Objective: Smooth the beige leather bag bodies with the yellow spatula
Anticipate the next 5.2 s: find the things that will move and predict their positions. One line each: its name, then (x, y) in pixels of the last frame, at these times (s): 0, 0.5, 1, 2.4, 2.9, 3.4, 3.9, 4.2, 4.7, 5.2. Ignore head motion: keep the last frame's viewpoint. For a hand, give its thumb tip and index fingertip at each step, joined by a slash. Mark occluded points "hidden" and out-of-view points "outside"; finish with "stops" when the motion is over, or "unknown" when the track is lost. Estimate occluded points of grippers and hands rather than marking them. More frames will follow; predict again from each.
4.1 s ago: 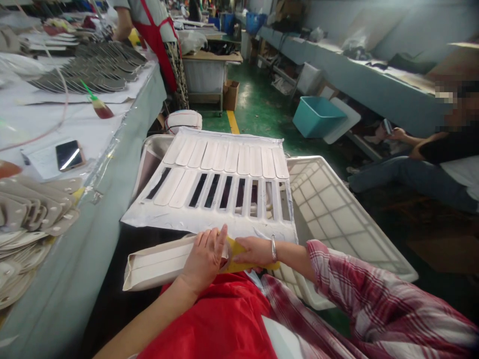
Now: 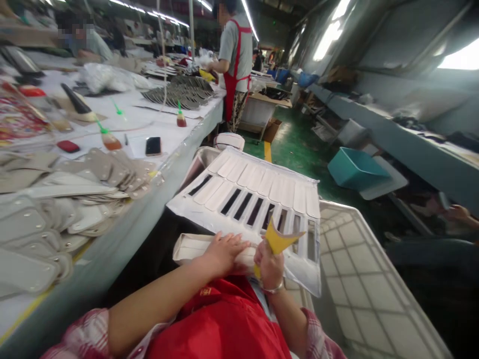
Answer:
beige leather bag body: (213, 250) (217, 256) (214, 257) (214, 241) (218, 242) (221, 240) (220, 242) (215, 251) (211, 254) (212, 254)
yellow spatula: (272, 245) (280, 248) (255, 235) (195, 217) (196, 219) (201, 221) (212, 229) (215, 234) (235, 247) (232, 273)
left hand: (247, 270)/(250, 246) (176, 253)/(174, 236) (174, 241)/(183, 235) (178, 224)/(183, 237) (177, 226)/(183, 243) (181, 223)/(185, 239) (198, 220)/(199, 236) (177, 211)/(198, 226) (184, 235)/(194, 234) (183, 243)/(195, 236)
right hand: (265, 241)/(262, 240) (272, 236)/(270, 237) (250, 233)/(248, 242) (174, 230)/(181, 227) (178, 231)/(183, 230) (182, 230)/(187, 230) (189, 228)/(196, 233) (192, 225)/(202, 233) (227, 229)/(232, 246) (226, 252)/(227, 261)

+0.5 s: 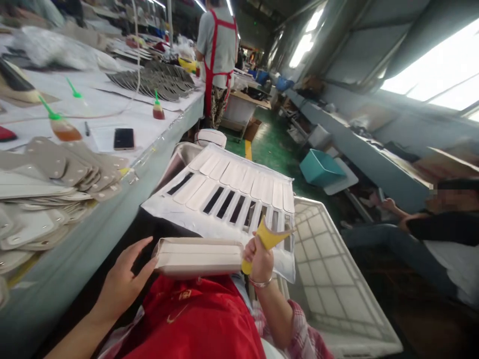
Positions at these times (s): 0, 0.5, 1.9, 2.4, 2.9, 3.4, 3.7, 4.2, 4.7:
beige leather bag body: (200, 256) (196, 257) (196, 240) (200, 241) (203, 239) (202, 241) (198, 251) (193, 254) (194, 255)
yellow spatula: (262, 242) (239, 232) (174, 216) (175, 218) (181, 220) (193, 227) (197, 233) (219, 245) (216, 272)
left hand: (153, 258)/(150, 238) (149, 244)/(160, 236) (154, 225)/(161, 238) (153, 227)/(161, 245) (157, 224)/(163, 241) (177, 220)/(179, 237) (152, 210)/(178, 226) (161, 237)/(173, 235) (161, 245)/(175, 236)
right hand: (255, 232)/(253, 233) (234, 230)/(231, 239) (150, 232)/(158, 228) (154, 232)/(161, 231) (159, 231)/(165, 230) (167, 228)/(175, 233) (171, 225)/(182, 233) (210, 227)/(215, 245) (210, 251)/(210, 260)

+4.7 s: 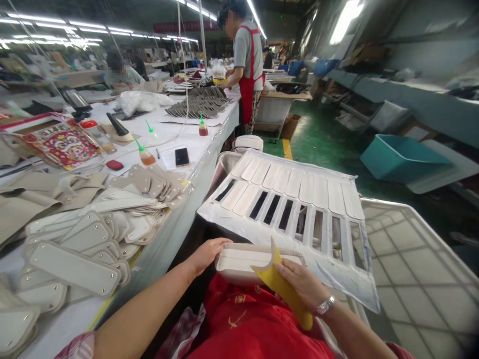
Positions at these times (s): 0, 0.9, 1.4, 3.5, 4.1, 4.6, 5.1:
beige leather bag body: (254, 263) (267, 265) (264, 268) (257, 266) (268, 266) (266, 265) (264, 264)
yellow spatula: (283, 285) (265, 288) (230, 294) (270, 278) (300, 277) (325, 277) (326, 261)
left hand: (225, 251)/(234, 243) (220, 238)/(234, 238) (205, 243)/(227, 241) (214, 226)/(224, 224) (224, 246)/(228, 241) stops
right hand: (274, 262)/(273, 271) (263, 283)/(267, 292) (226, 282)/(226, 294) (307, 270)/(293, 277) unknown

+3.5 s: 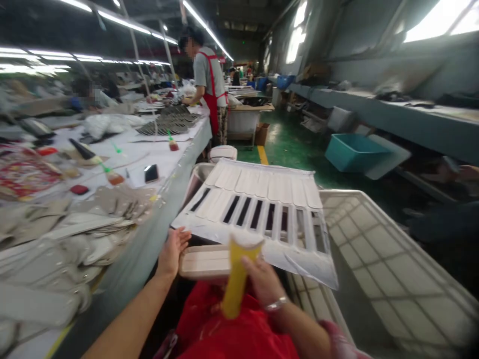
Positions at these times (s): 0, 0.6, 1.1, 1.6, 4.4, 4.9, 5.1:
beige leather bag body: (216, 263) (223, 261) (221, 260) (217, 259) (219, 243) (215, 239) (214, 240)
yellow spatula: (238, 276) (267, 270) (289, 265) (288, 250) stops
beige studded base panel: (18, 305) (18, 305) (18, 305) (18, 305) (218, 266) (227, 263) (227, 262)
left hand: (170, 233)/(183, 230) (181, 250)/(188, 245) stops

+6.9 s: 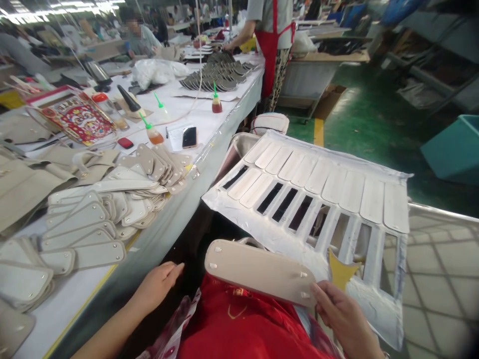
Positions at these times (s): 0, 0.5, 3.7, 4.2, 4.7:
left hand: (183, 265)/(180, 278) (213, 250)/(205, 260) unknown

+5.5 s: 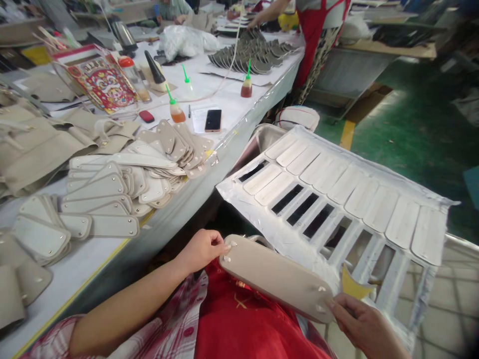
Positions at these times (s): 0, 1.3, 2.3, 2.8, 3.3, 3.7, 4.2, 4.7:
beige leather bag body: (268, 251) (281, 258) (273, 251) (279, 286) (273, 282) (269, 282) (268, 278) (265, 277)
beige studded base panel: (275, 277) (272, 277) (268, 272) (279, 280) (274, 273) (270, 273) (271, 270) (267, 268)
left hand: (231, 245)/(223, 252) (318, 321)/(329, 285) (329, 331)/(340, 290) (226, 249)/(219, 258) (229, 250)/(218, 256) (227, 252)/(216, 249) (228, 244)/(219, 247) (230, 241)/(216, 243)
right hand: (326, 296)/(338, 320) (335, 308)/(340, 322) (329, 306)/(344, 315) (239, 296)/(251, 242) (232, 274)/(241, 238) (232, 273)/(241, 239) (225, 272)/(234, 235) (225, 268)/(235, 235)

